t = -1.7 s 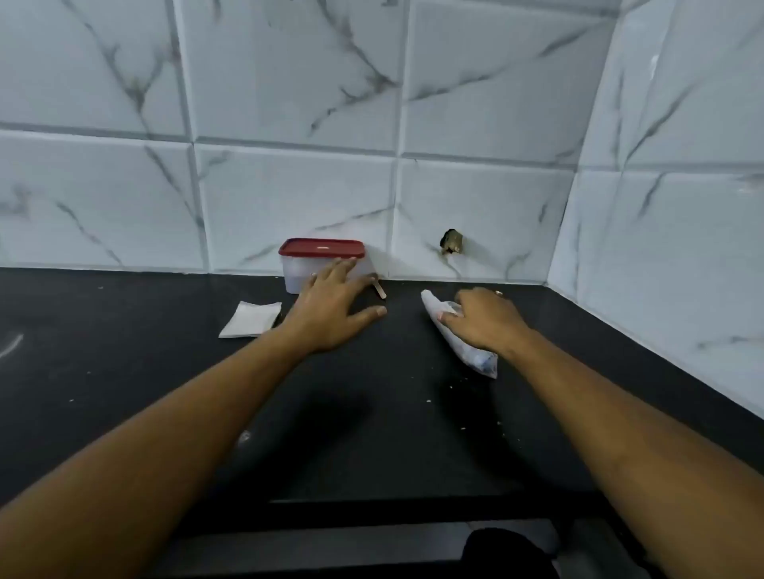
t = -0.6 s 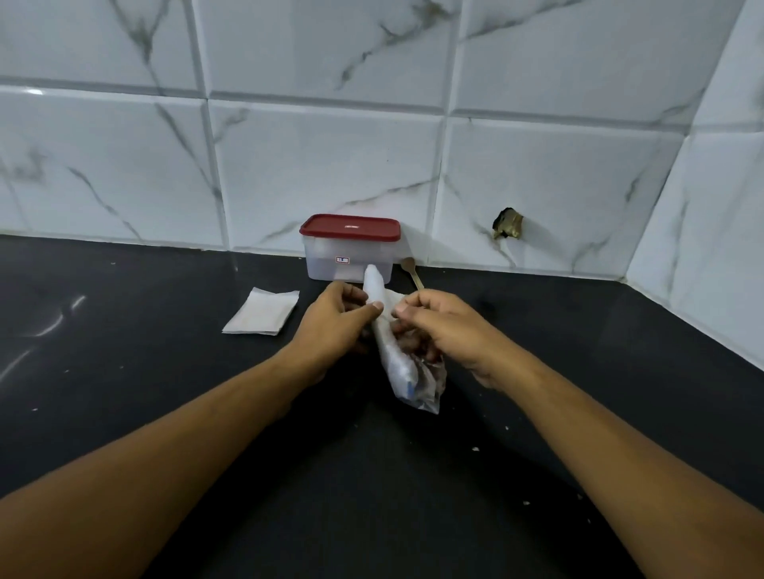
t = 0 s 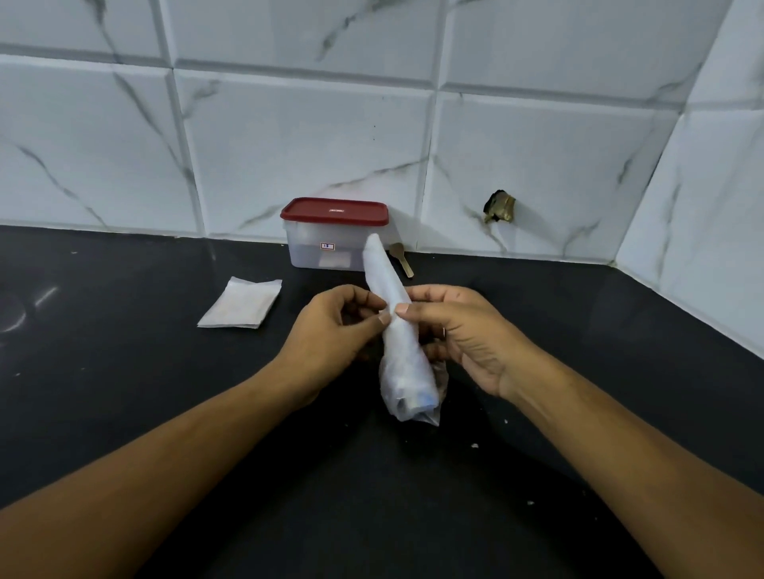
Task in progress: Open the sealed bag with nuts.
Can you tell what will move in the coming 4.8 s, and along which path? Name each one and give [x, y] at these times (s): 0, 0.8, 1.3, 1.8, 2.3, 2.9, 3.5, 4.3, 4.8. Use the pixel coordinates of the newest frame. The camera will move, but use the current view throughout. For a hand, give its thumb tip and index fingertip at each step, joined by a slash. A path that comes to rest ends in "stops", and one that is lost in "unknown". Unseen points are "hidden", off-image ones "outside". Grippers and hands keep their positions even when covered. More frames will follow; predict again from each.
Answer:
clear zip bag with nuts: [403, 346] [389, 345] [387, 341] [390, 341] [383, 344] [383, 337] [380, 333] [393, 336] [389, 346]
left hand: [388, 312]/[385, 306] [384, 295]/[382, 310] [381, 300]/[376, 297] [387, 284]/[383, 308] [387, 291]/[381, 316] [379, 284]/[369, 297] [381, 275]/[382, 306] [384, 302]/[394, 294] [400, 283]/[389, 300]
right hand: [399, 312]/[390, 299] [399, 300]/[386, 286] [395, 311]/[388, 300] [386, 317]/[386, 296] [392, 315]/[379, 298] [393, 295]/[394, 298] [400, 294]/[387, 288] [399, 307]/[412, 290] [389, 318]/[388, 298]

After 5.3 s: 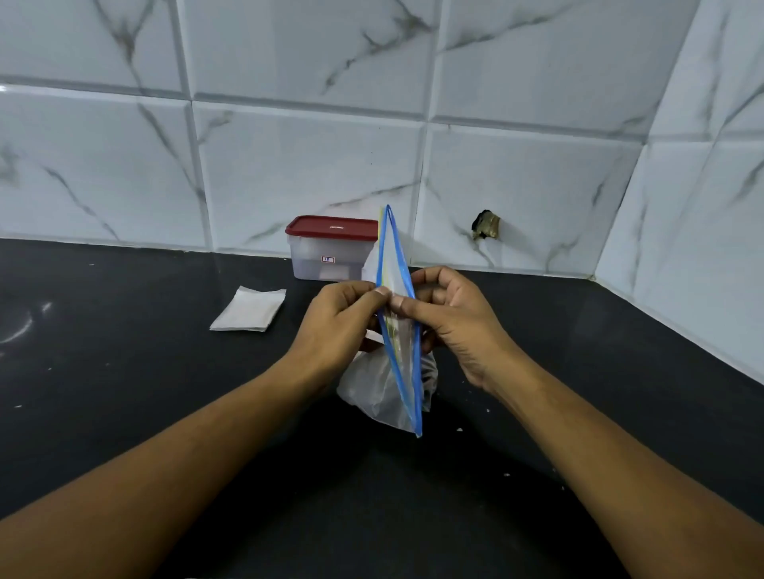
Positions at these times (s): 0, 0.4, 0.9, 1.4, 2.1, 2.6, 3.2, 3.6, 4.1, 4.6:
clear zip bag with nuts: [392, 343] [391, 325] [395, 338] [397, 322] [391, 344] [395, 360] [409, 373] [413, 383] [418, 377] [419, 379]
left hand: [382, 289]/[399, 311] [373, 277]/[372, 280] [402, 286]/[377, 293] [371, 257]/[375, 296] [366, 251]/[368, 258] [396, 282]/[374, 290] [377, 254]/[373, 292] [390, 274]/[390, 300] [381, 291]/[376, 295] [374, 307]/[367, 324]
right hand: [394, 298]/[407, 286] [414, 284]/[410, 278] [423, 261]/[424, 271] [451, 262]/[442, 253] [429, 260]/[421, 267] [415, 272]/[411, 270] [415, 266]/[409, 288] [413, 271]/[403, 289] [426, 284]/[424, 284] [425, 285]/[413, 300]

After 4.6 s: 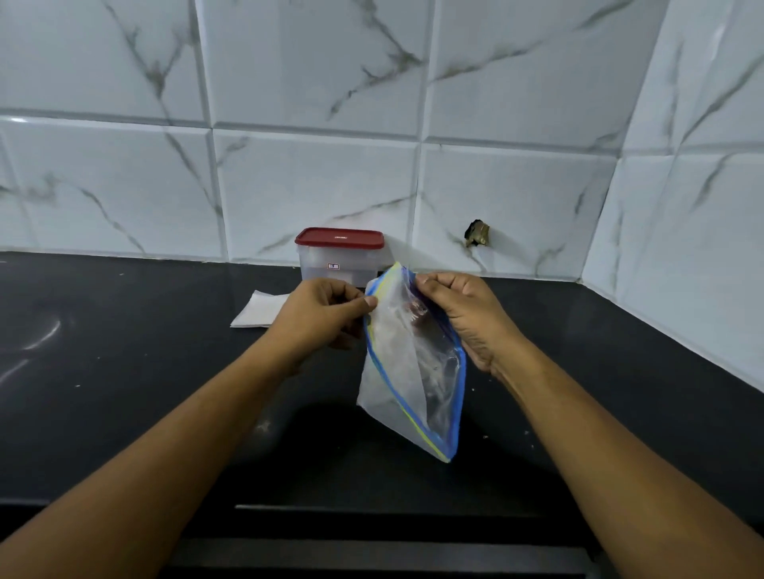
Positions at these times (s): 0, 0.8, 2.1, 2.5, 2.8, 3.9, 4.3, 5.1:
clear zip bag with nuts: [412, 361] [396, 334] [388, 337] [392, 324] [379, 318] [398, 308] stops
left hand: [373, 300]/[367, 315] [372, 309]/[369, 316] [402, 342]/[399, 342] [360, 327]/[357, 337] [328, 313]/[333, 314] [349, 270]/[353, 285] [352, 244]/[359, 271] [354, 252]/[357, 274]
right hand: [415, 281]/[405, 294] [423, 322]/[420, 304] [393, 311]/[405, 360] [411, 327]/[408, 345] [421, 326]/[412, 324] [433, 276]/[440, 283] [429, 251]/[425, 258] [416, 262]/[409, 268]

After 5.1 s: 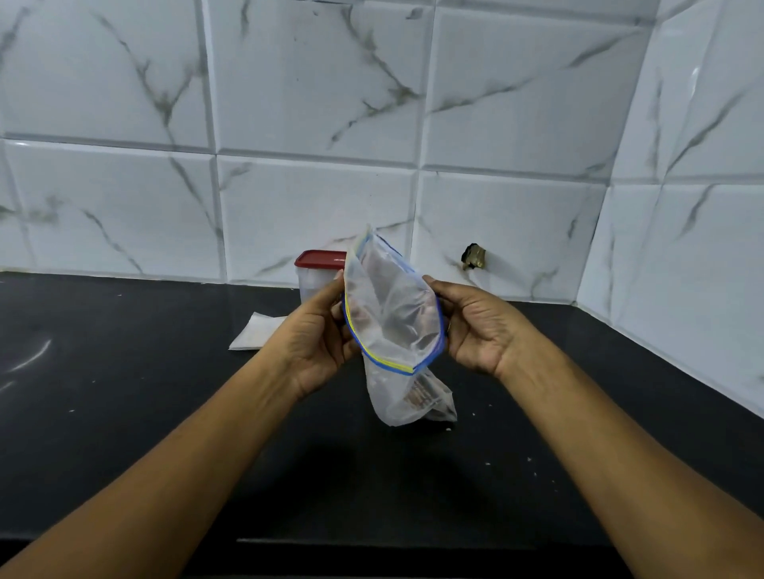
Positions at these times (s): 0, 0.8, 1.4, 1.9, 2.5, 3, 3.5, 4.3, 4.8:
clear zip bag with nuts: [396, 330] [403, 341] [399, 336] [386, 308] [396, 333] [355, 347] [350, 354] [412, 330] [412, 303]
left hand: [355, 276]/[359, 297] [372, 296]/[373, 295] [367, 272]/[371, 280] [330, 236]/[342, 227] [333, 236]/[332, 257] [378, 253]/[378, 253] [374, 254]/[369, 254] [380, 257]/[380, 267] [339, 246]/[345, 247]
right hand: [416, 286]/[409, 292] [409, 265]/[398, 285] [412, 279]/[415, 270] [469, 249]/[470, 231] [468, 241]/[470, 241] [453, 215]/[464, 213] [346, 321]/[335, 300] [436, 268]/[442, 244] [485, 253]/[482, 244]

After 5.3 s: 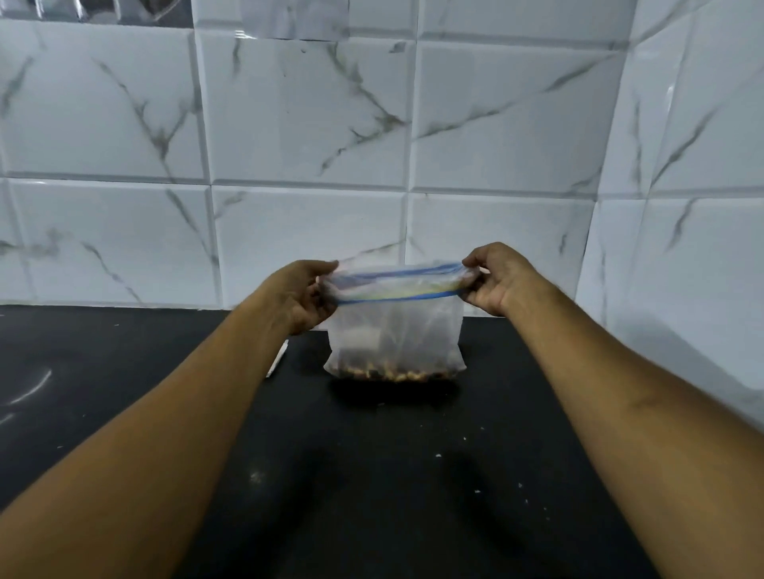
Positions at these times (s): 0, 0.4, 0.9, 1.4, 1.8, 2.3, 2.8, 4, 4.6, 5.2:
clear zip bag with nuts: [395, 325] [397, 337] [397, 346] [392, 338] [387, 327] [391, 327] [401, 338] [394, 344] [406, 361] [393, 364]
left hand: [338, 270]/[336, 277] [377, 278]/[366, 275] [400, 301]/[399, 314] [397, 289]/[403, 309] [380, 280]/[388, 291] [384, 279]/[391, 286] [360, 284]/[354, 285] [326, 301]/[338, 304] [401, 318]/[393, 324] [389, 313]/[388, 329]
right hand: [464, 272]/[464, 265] [468, 245]/[478, 256] [427, 313]/[422, 325] [404, 306]/[411, 315] [425, 290]/[422, 292] [430, 293]/[426, 284] [452, 302]/[454, 294] [465, 309]/[448, 300] [462, 286]/[467, 289] [417, 346]/[404, 346]

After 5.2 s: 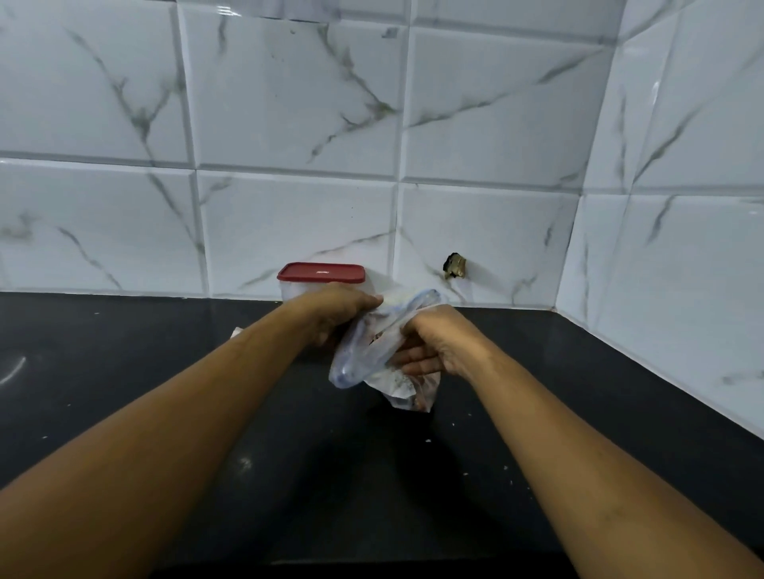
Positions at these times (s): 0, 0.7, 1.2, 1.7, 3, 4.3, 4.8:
clear zip bag with nuts: [384, 353] [378, 332] [384, 337] [394, 354] [392, 337] [376, 361] [383, 362]
left hand: [380, 303]/[379, 319] [308, 291]/[313, 290] [326, 311]/[322, 314] [344, 330]/[343, 331] [320, 316]/[332, 309] [353, 332]/[353, 348] [356, 322]/[356, 338]
right hand: [407, 336]/[395, 336] [447, 302]/[442, 303] [449, 297]/[450, 294] [450, 289]/[461, 293] [470, 325]/[456, 314] [414, 353]/[412, 366] [423, 350]/[425, 354]

